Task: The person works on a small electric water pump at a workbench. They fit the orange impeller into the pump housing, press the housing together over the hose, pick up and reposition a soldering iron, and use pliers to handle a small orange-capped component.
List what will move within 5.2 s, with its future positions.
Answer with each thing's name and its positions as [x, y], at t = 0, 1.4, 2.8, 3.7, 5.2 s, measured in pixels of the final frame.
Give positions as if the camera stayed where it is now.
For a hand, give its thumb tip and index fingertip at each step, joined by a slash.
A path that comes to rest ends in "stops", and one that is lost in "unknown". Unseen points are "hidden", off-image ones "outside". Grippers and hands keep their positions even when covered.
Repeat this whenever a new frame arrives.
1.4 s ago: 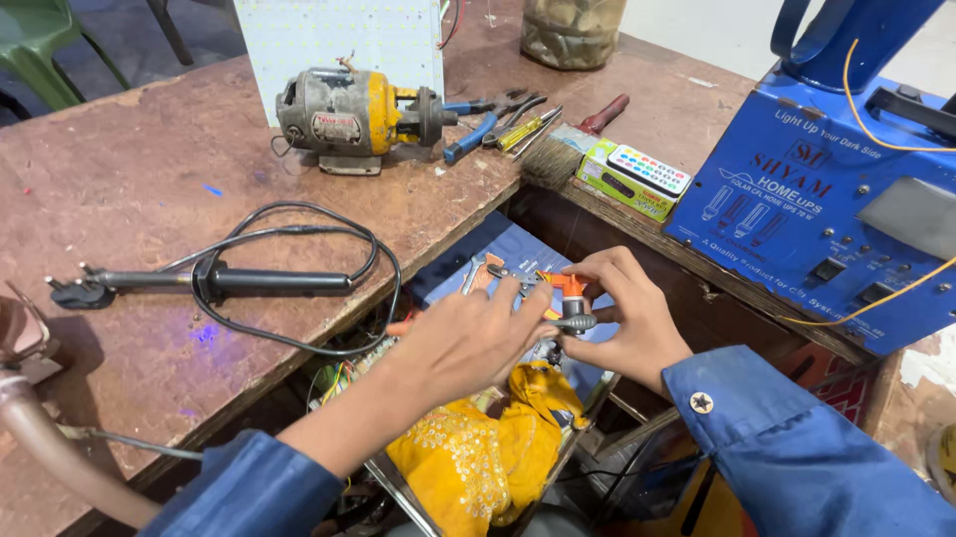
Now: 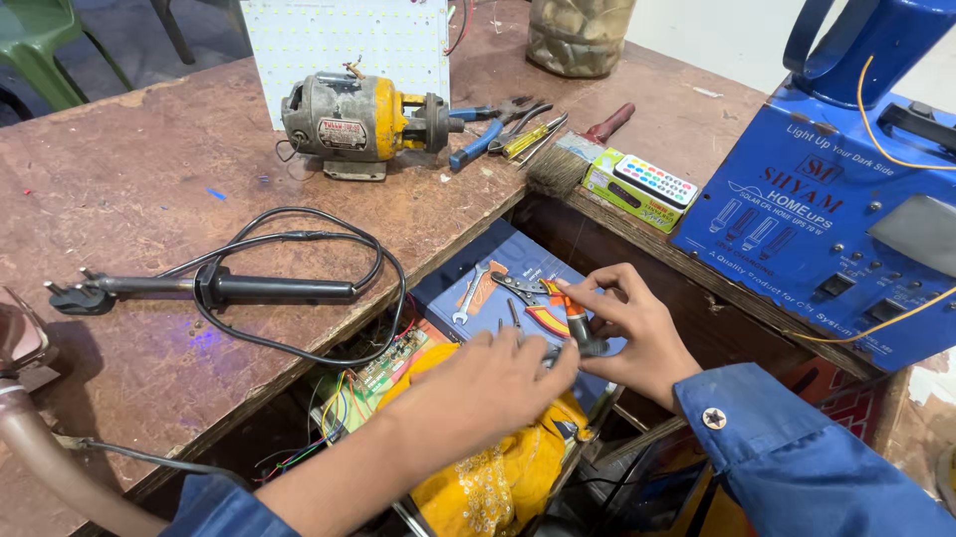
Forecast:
small grey pump motor with orange cap: [577, 319] [576, 316] [582, 308] [591, 297] [588, 304]
dark grey toothbrush: [559, 354] [552, 314] [573, 312] [532, 329] [568, 340]
left hand: [520, 388]/[562, 337] [494, 381]/[549, 304] [579, 382]/[568, 320] [498, 396]/[535, 320] [523, 398]/[554, 330]
right hand: [581, 356]/[563, 289] [570, 346]/[574, 279] [571, 339]/[585, 255] [579, 328]/[596, 257] [573, 330]/[607, 272]

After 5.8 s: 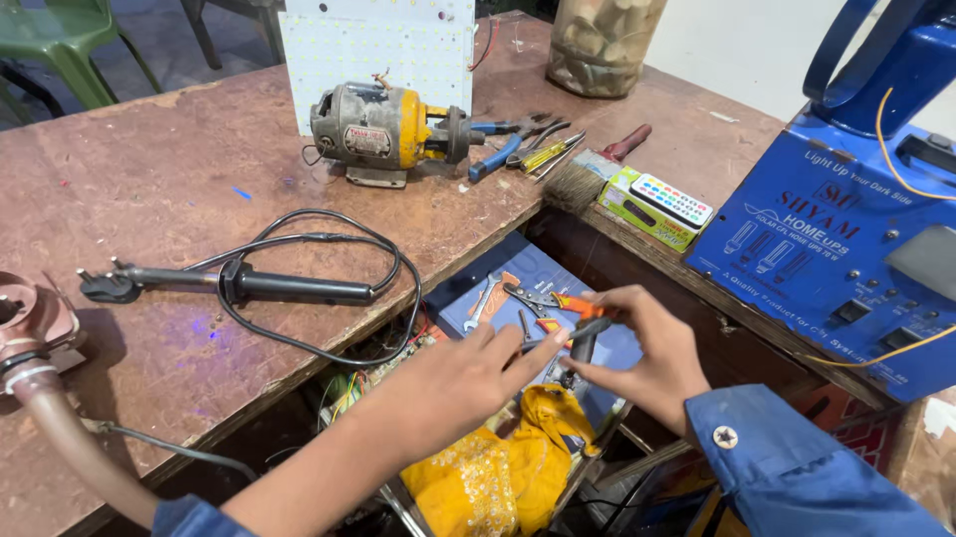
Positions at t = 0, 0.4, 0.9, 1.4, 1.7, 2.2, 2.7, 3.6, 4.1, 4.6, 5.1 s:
small grey pump motor with orange cap: [586, 334] [587, 333] [598, 317] [600, 317] [596, 318] [596, 320] [584, 328] [585, 328] [582, 333] [579, 340] [574, 347]
dark grey toothbrush: [562, 339] [567, 359] [542, 313] [561, 317] [561, 322] [564, 339] [548, 333] [556, 378] [555, 350] [548, 350] [560, 369]
left hand: [499, 393]/[560, 342] [498, 380]/[567, 343] [542, 354]/[535, 312] [557, 362]/[550, 322] [560, 373]/[552, 322] [557, 382]/[550, 336] [543, 382]/[532, 337] [559, 418]/[545, 366] [544, 417]/[535, 359] [495, 420]/[522, 347] [520, 404]/[550, 352]
right hand: [574, 359]/[596, 298] [576, 362]/[597, 300] [581, 351]/[605, 277] [581, 348]/[610, 284] [579, 349]/[615, 288] [579, 346]/[594, 276] [572, 355]/[588, 289] [576, 358]/[587, 289] [573, 363]/[585, 296] [574, 370]/[581, 306] [574, 379]/[569, 313]

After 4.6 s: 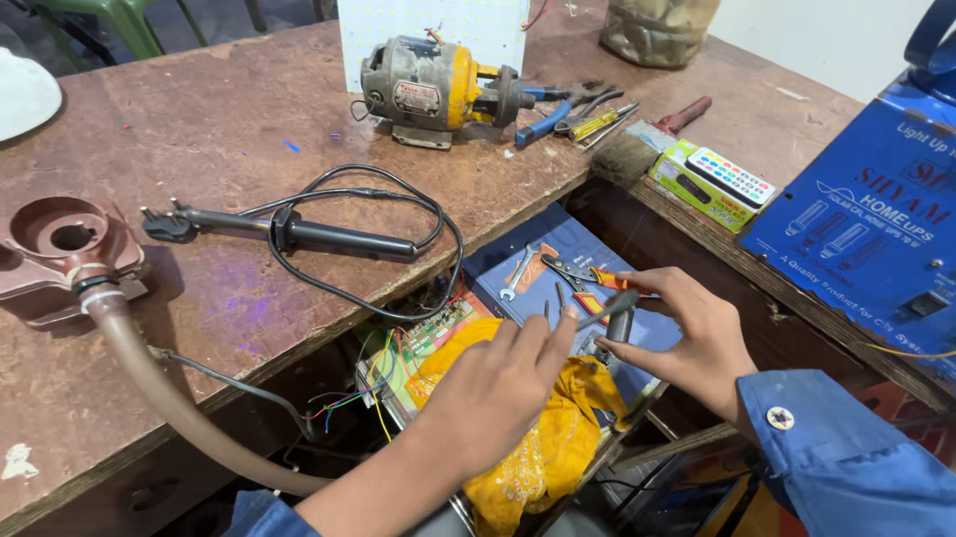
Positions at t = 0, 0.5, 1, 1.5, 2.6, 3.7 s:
small grey pump motor with orange cap: [620, 315] [613, 322] [612, 309] [616, 309] [633, 300] [622, 309]
dark grey toothbrush: [589, 321] [599, 341] [595, 329] [599, 345] [586, 338] [512, 300]
left hand: [529, 386]/[562, 315] [555, 373]/[589, 323] [534, 381]/[564, 311] [539, 374]/[585, 316] [547, 385]/[561, 332] [478, 368]/[522, 302]
right hand: [611, 345]/[624, 280] [610, 354]/[612, 285] [604, 344]/[609, 272] [603, 338]/[613, 268] [608, 327]/[659, 266] [600, 336]/[641, 278]

